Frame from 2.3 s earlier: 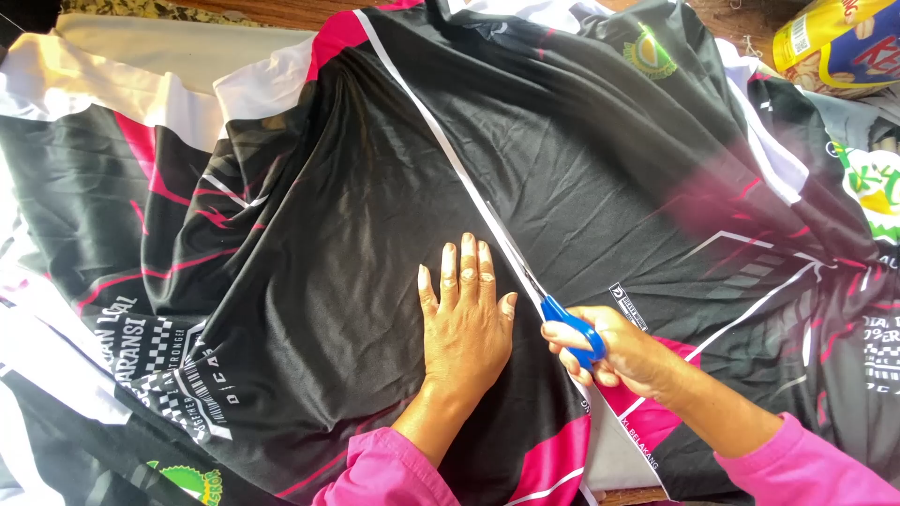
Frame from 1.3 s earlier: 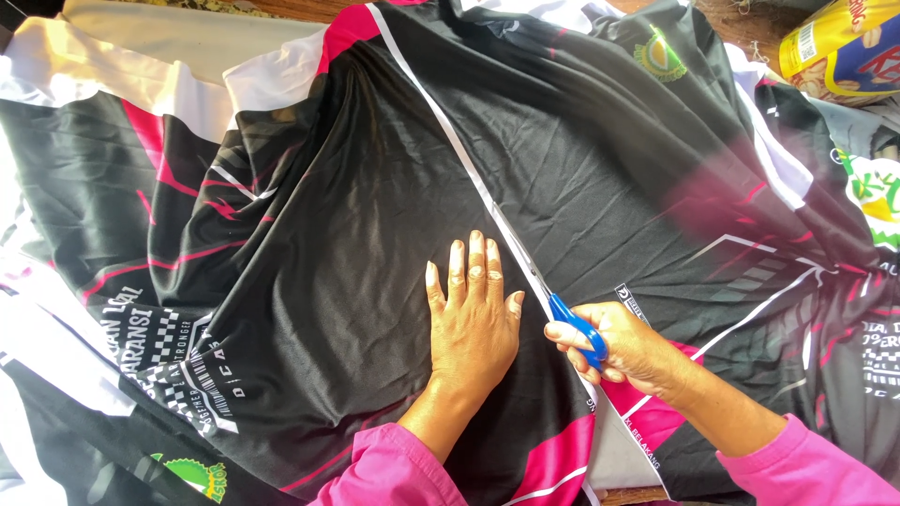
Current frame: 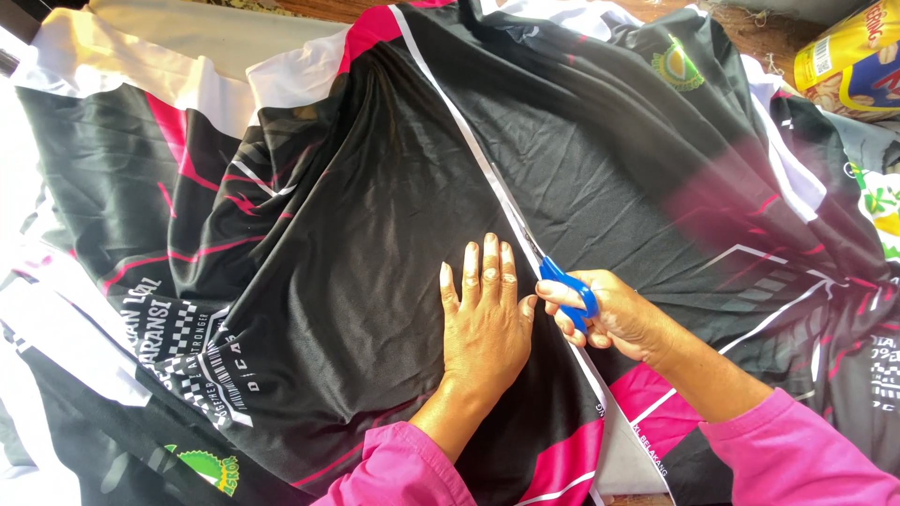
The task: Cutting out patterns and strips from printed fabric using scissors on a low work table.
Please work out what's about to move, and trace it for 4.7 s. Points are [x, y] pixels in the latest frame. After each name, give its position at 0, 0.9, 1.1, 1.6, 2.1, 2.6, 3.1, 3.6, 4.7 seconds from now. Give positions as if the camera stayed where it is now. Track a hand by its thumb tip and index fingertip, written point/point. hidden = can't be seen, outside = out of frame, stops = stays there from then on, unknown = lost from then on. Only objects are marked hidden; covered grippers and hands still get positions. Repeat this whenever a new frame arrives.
blue-handled scissors: [546, 267] [545, 270] [562, 275] [759, 319] [841, 357] [898, 395] [799, 365] [802, 379] [680, 433]
black and pink printed jersey panel: [682, 204] [682, 204] [682, 204] [682, 204] [695, 242] [716, 262] [710, 260] [714, 270] [693, 267]
black, white and pink printed fabric sheet: [323, 260] [323, 260] [323, 260] [326, 314] [332, 332] [351, 359] [322, 350] [325, 408] [332, 451]
left hand: [534, 295]/[509, 246] [532, 295]/[508, 245] [535, 297]/[508, 246] [481, 322]/[465, 300] [461, 416]/[454, 420] [366, 245]/[334, 224] [115, 362]/[114, 348] [526, 456]/[498, 432] [487, 325]/[485, 290]
right hand: [540, 283]/[548, 306] [534, 292]/[548, 311] [551, 308]/[561, 325] [755, 349]/[774, 353] [826, 397]/[842, 398] [838, 419]/[869, 422] [777, 392]/[808, 402] [787, 407]/[816, 413] [699, 436]/[719, 447]

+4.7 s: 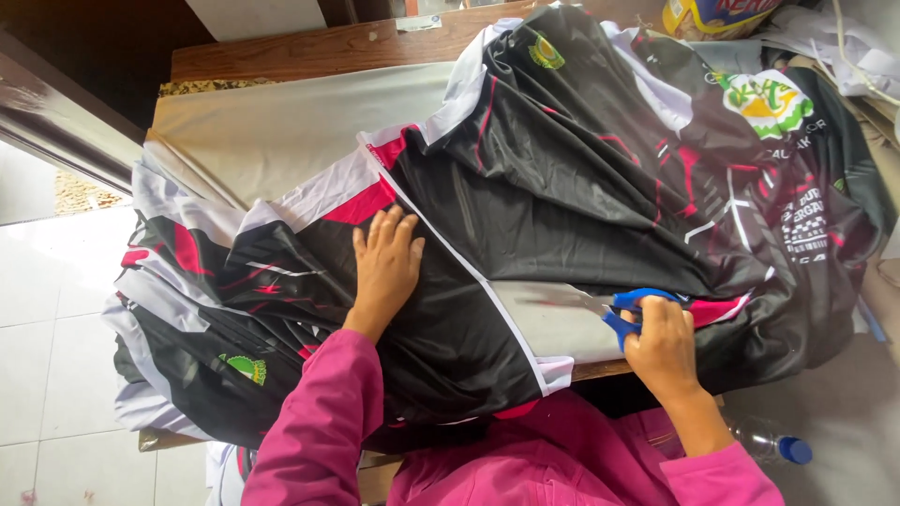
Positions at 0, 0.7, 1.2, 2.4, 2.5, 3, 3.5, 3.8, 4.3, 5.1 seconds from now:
blue-handled scissors: [607, 311] [618, 327] [504, 371] [551, 386] [552, 383] [561, 380] [571, 380] [591, 378] [542, 347] [538, 336]
black, white and pink printed fabric sheet: [302, 302] [318, 312] [288, 305] [257, 298] [261, 299] [277, 293] stops
left hand: [421, 241]/[414, 216] [245, 249]/[244, 235] [366, 267]/[352, 267] [323, 174]/[322, 177] [318, 179]/[312, 178] [379, 169]/[369, 145] [506, 290]/[476, 240] [467, 259]/[435, 220] [403, 249]/[371, 222] [402, 248]/[369, 221]
right hand: [625, 310]/[638, 312] [635, 346]/[648, 336] [520, 377]/[527, 366] [555, 441]/[555, 427] [554, 439]/[556, 426] [562, 433]/[563, 421] [574, 430]/[569, 419] [591, 425]/[590, 421] [544, 373]/[564, 381] [542, 370]/[565, 367]

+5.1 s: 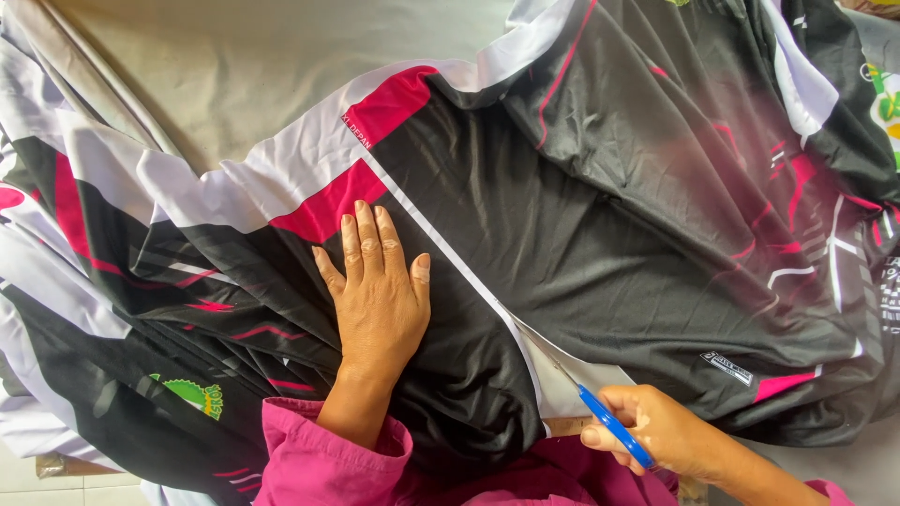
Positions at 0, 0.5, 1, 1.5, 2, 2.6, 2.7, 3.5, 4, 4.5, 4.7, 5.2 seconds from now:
blue-handled scissors: [579, 388] [565, 375] [560, 371] [549, 357] [535, 343] [529, 340] [521, 334] [494, 308] [492, 302] [475, 282] [476, 282] [471, 276]
right hand: [582, 436]/[610, 437] [568, 419]/[592, 428] [564, 416]/[584, 425] [546, 399]/[576, 406] [531, 382]/[562, 390] [529, 380]/[554, 388] [523, 373]/[548, 383] [491, 341]/[520, 353] [484, 337]/[516, 350] [467, 311]/[490, 328] [469, 313]/[494, 328] [464, 304]/[489, 322]

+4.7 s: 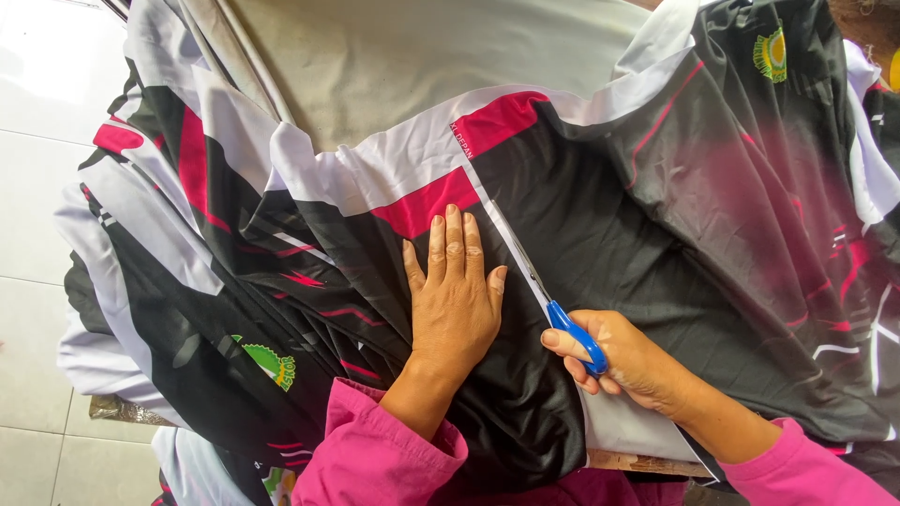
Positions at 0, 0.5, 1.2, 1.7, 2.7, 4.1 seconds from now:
blue-handled scissors: [550, 304] [546, 297] [538, 283] [528, 263] [513, 239] [484, 201]
right hand: [540, 333]/[559, 351] [538, 323]/[555, 344] [524, 310]/[546, 329] [514, 286]/[535, 308] [500, 260]/[520, 284] [465, 219]/[491, 246]

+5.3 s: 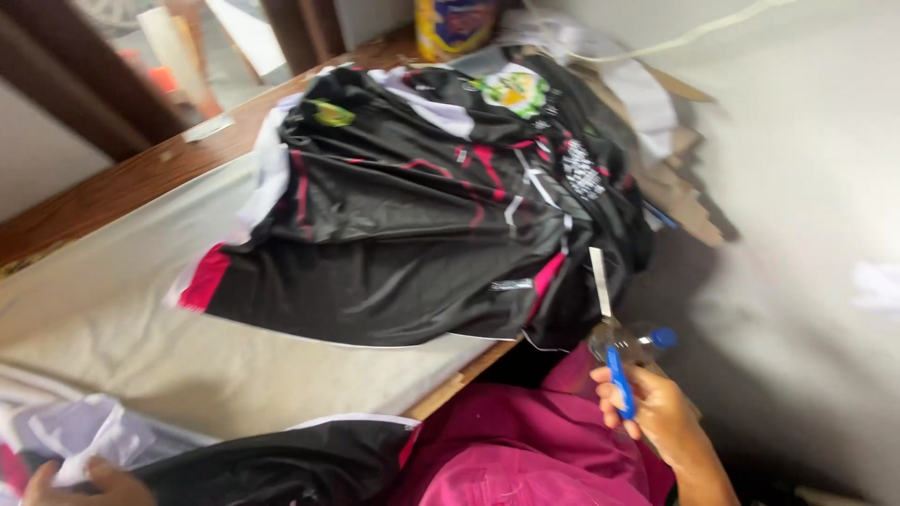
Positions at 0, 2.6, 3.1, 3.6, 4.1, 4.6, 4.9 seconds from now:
blue-handled scissors: [612, 344] [641, 221] [725, 282] [586, 196] [551, 203] stops
black and pink printed jersey panel: [429, 211] [348, 275] [298, 268] [248, 261] [238, 270] [284, 257] [304, 250]
black, white and pink printed fabric sheet: hidden hidden [111, 476] [111, 476] [111, 476] [111, 476] outside
right hand: [606, 387]/[597, 381] [634, 278]/[613, 271] [670, 340]/[659, 329] [594, 231]/[605, 220] [486, 370]/[457, 413] unknown

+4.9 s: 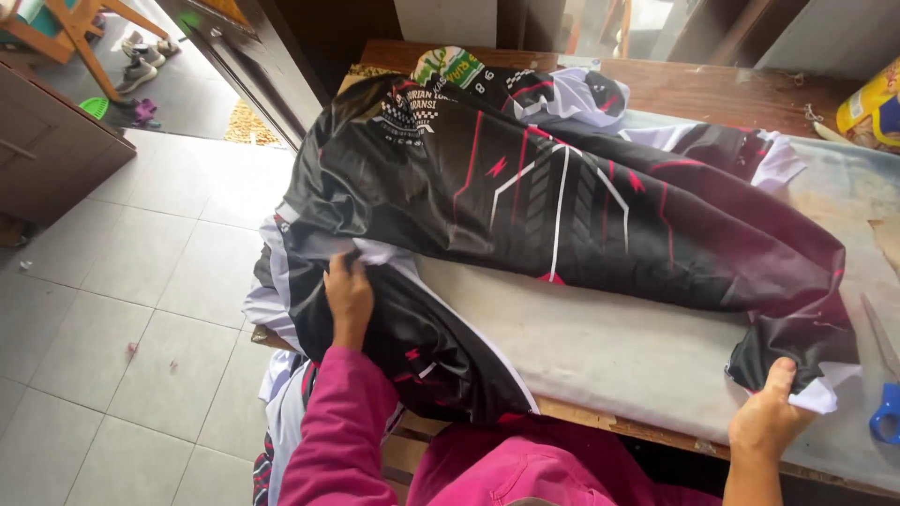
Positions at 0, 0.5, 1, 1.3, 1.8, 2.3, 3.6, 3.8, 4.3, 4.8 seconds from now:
black and pink printed jersey panel: [562, 211] [556, 220] [593, 227] [611, 208] [564, 194] [556, 178] [574, 185] [579, 175] [576, 180] [590, 188]
black, white and pink printed fabric sheet: [380, 330] [358, 385] [340, 288] [342, 242] [345, 300] [330, 298] [343, 301] [339, 311] [304, 322] [327, 335]
left hand: [352, 267]/[347, 257] [361, 371]/[359, 346] [400, 293]/[399, 277] [390, 303]/[363, 261] [329, 302]/[318, 295] [384, 318]/[352, 273] [345, 244]/[320, 225] [335, 259]/[325, 251] [305, 318]/[309, 321] [325, 288]/[287, 284]
right hand: [789, 361]/[811, 357] [782, 368]/[822, 367] [561, 285]/[559, 265] [560, 167]/[556, 166] [586, 250]/[600, 230] [545, 191]/[532, 186] [572, 250]/[581, 224] [567, 233]/[570, 225] [659, 225]/[657, 219] [656, 235]/[653, 228]

